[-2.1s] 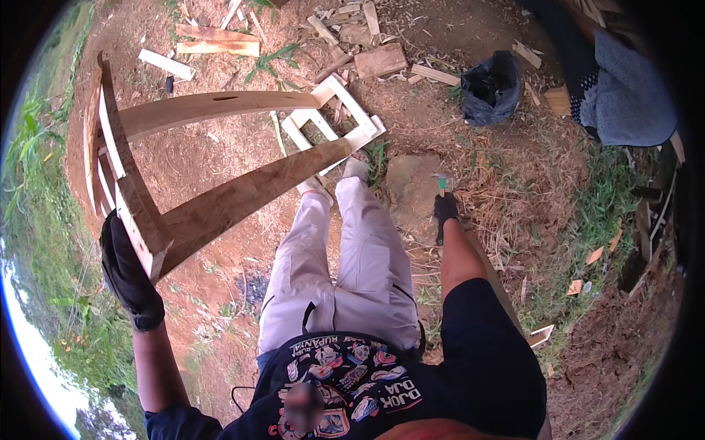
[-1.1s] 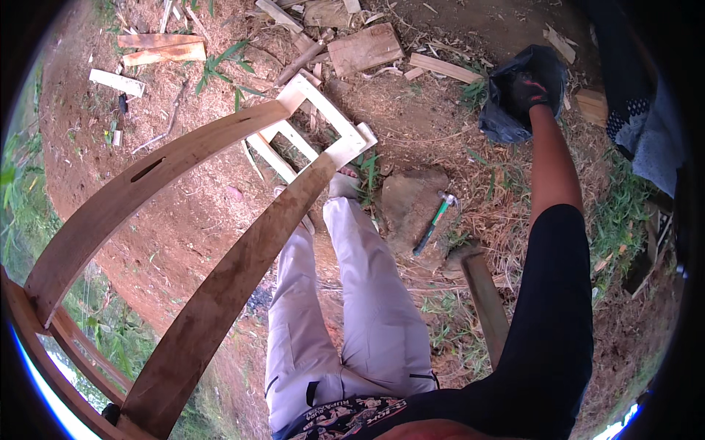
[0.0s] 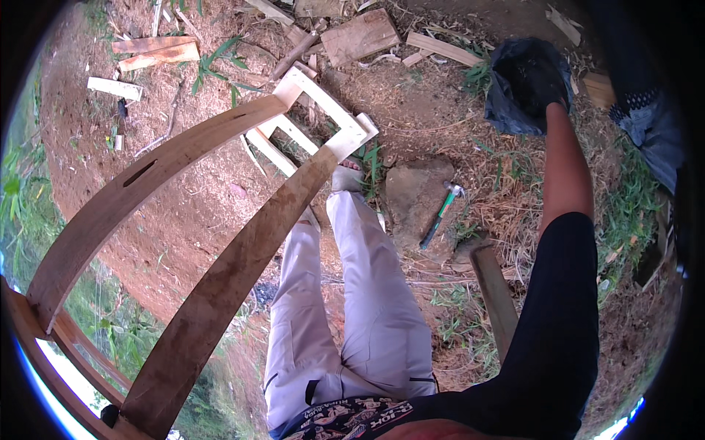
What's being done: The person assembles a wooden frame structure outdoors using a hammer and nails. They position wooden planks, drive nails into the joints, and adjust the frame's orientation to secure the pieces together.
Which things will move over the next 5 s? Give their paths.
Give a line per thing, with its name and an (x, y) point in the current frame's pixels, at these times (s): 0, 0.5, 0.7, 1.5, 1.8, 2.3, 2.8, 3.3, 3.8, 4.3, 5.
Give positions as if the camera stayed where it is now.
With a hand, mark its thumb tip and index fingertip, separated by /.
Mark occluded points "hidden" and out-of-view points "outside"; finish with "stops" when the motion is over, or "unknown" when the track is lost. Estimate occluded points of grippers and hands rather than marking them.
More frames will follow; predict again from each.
wooden frame: (193, 275) (188, 268) (182, 265) (124, 339) (116, 391) (95, 378) stops
handful of nails: hidden (528, 68) (529, 80) (448, 369) hidden (132, 429) (128, 432) (123, 423) (121, 417) (122, 420) (126, 421)
left hand: (128, 410)/(100, 401) (121, 410)/(92, 401) (122, 414)/(93, 405) (113, 431)/(92, 404) outside/(97, 426) (97, 419)/(95, 430) outside/(106, 434) (122, 430)/(100, 424) (119, 430)/(95, 413) (128, 434)/(106, 431) (96, 410)/(113, 425)
right hand: (531, 62)/(533, 57) (536, 69)/(537, 62) (537, 69)/(543, 64) (497, 381)/(491, 356) unknown

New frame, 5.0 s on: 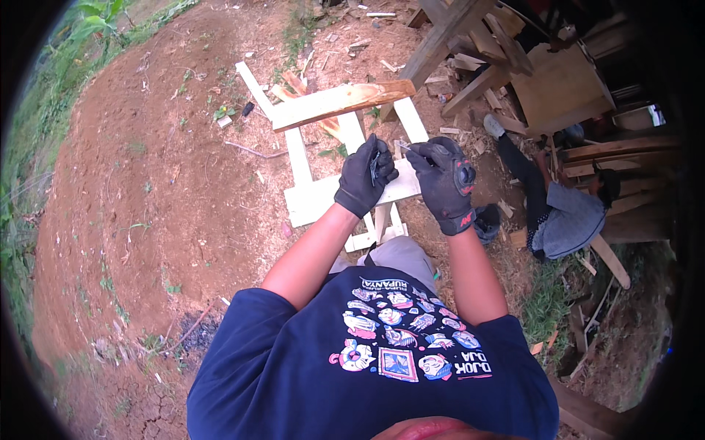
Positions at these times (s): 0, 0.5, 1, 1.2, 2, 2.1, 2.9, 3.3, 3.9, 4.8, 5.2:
wooden frame: (352, 137) (352, 137) (352, 137) (361, 156) (372, 167) (366, 166) (372, 158) (363, 146) (358, 152) (346, 155) (333, 158)
green-handled claw hammer: (436, 280) (436, 280) (436, 280) (436, 280) (436, 280) (435, 282) (456, 258) (482, 166) (462, 150) (463, 145) (474, 146)
handful of nails: (374, 164) (379, 163) (385, 163) (387, 162) (366, 148) (367, 146) (382, 158) hidden hidden hidden hidden
left hand: (370, 135)/(384, 150) (388, 150)/(394, 150) (392, 151)/(400, 151) (381, 153)/(390, 155) (366, 137)/(370, 146) (365, 136)/(367, 147) (376, 155)/(379, 158) (394, 148)/(397, 154) (339, 135)/(348, 138) (347, 82)/(340, 82) (340, 90)/(331, 90)
right hand: (413, 155)/(415, 151) (402, 161)/(401, 159) (397, 170)/(398, 168) (450, 208)/(453, 202) (405, 300)/(407, 305) (407, 295)/(410, 299) (435, 265)/(435, 264) (457, 176)/(457, 180) (442, 159)/(447, 171) (438, 166)/(438, 177) (426, 171)/(428, 180)

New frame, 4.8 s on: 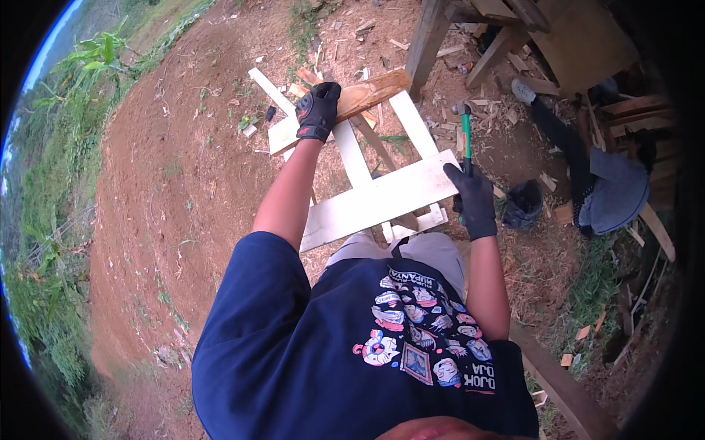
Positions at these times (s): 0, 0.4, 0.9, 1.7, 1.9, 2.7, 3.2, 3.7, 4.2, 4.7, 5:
wooden frame: (355, 163) (346, 168) (349, 176) (343, 176) (347, 175) (354, 162) (355, 157) (358, 160) stops
green-handled claw hammer: (467, 146) (458, 148) (447, 145) (441, 138) (441, 148) (334, 60) (334, 52) (334, 60) (331, 75) (335, 71) (324, 88)
left hand: (338, 87)/(334, 87) (333, 97)/(326, 97) (321, 99)/(311, 94) (320, 91)/(311, 89) (321, 93)/(314, 91) (331, 97)/(332, 96) (340, 96)/(336, 100) (333, 92)/(336, 92) (327, 87)/(328, 87) (348, 99)/(349, 97) (350, 102)/(349, 97)
right hand: (450, 166)/(453, 177) (435, 176)/(442, 181) (420, 183)/(422, 175) (421, 174)/(424, 173) (423, 186)/(425, 177) (331, 94)/(346, 86) (337, 88)/(345, 80) (344, 90)/(348, 81) (346, 94)/(349, 88) (353, 91)/(352, 84) (351, 92)/(347, 88)

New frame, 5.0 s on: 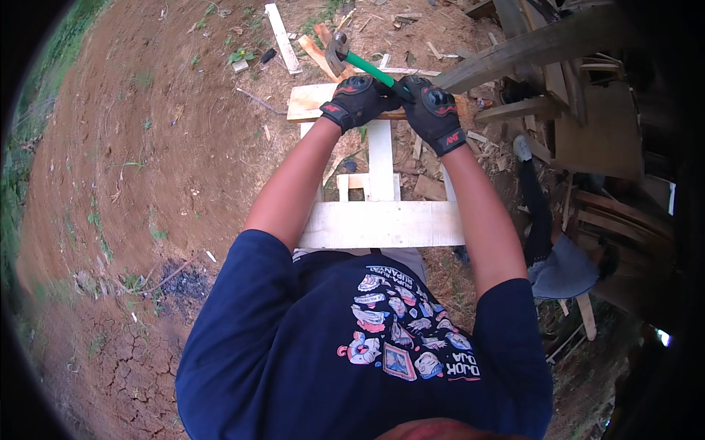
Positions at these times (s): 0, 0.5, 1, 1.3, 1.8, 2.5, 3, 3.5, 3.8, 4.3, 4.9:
green-handled claw hammer: (372, 71) (380, 56) (371, 62) (384, 52) (417, 58) (450, 117) (455, 121) (451, 121) (444, 109) (432, 101) (440, 88)
right hand: (406, 95)/(402, 88) (401, 87)/(407, 82) (404, 89)/(404, 83) (397, 86)/(406, 83) (427, 90)/(432, 87) (450, 149)/(455, 142) (453, 152)/(455, 146) (453, 153)/(456, 145) (451, 141)/(452, 136) (443, 138)/(442, 132) (448, 133)/(448, 127)

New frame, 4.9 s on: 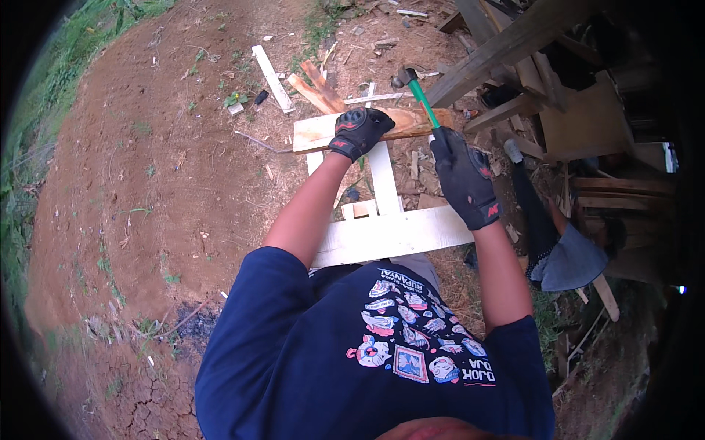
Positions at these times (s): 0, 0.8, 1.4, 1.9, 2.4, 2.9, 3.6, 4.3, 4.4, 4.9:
wooden frame: (383, 183) (384, 182) (384, 185) (385, 184) (382, 184) (398, 168) (283, 27) outside outside outside
green-handled claw hammer: (425, 107) (436, 156) (441, 164) (477, 157) (457, 156) (503, 139) outside outside outside outside
left hand: (391, 124)/(385, 122) (392, 125)/(386, 123) (324, 130)/(316, 130) (323, 177)/(319, 190) (320, 178)/(321, 188) (315, 147)/(314, 160) outside outside outside outside
right hand: (438, 145)/(438, 141) (445, 186)/(446, 185) (446, 193)/(449, 187) (477, 186)/(473, 188) (468, 166)/(457, 165) (502, 164)/(492, 157) outside outside outside outside

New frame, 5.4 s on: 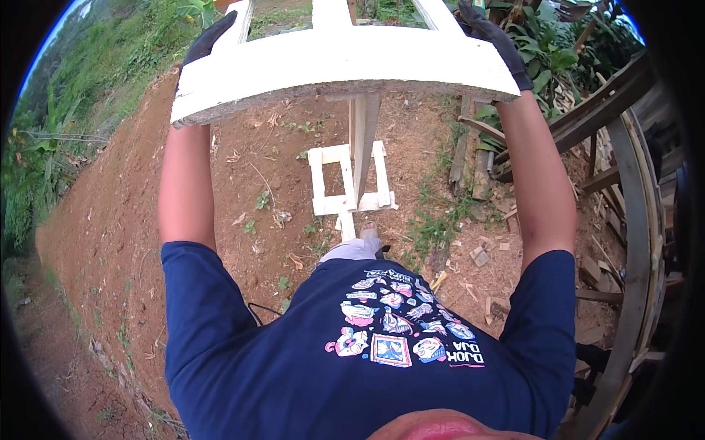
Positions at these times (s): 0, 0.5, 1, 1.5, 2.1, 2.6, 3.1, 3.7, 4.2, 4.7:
wooden frame: (355, 66) (410, 33) (410, 44) (403, 39) (402, 35) (400, 35) (403, 38) (405, 35) stops
green-handled claw hammer: (505, 45) (482, 18) (460, 43) (456, 42) (452, 41) (451, 40) (454, 44) (452, 22) (422, 12) (423, 10)
left hand: (229, 38)/(229, 17) (353, 10)/(362, 0) (380, 31)/(371, 43) (377, 29)/(369, 39) (415, 20)/(412, 18) stops
right hand: (470, 15)/(448, 7) (471, 29)/(466, 27) (450, 49)/(453, 53) (441, 47)/(447, 49) (438, 46)/(445, 49) (437, 44)/(443, 48) (439, 48)/(448, 55) (447, 27)/(449, 30) (423, 17)/(426, 17) (423, 16)/(426, 16)

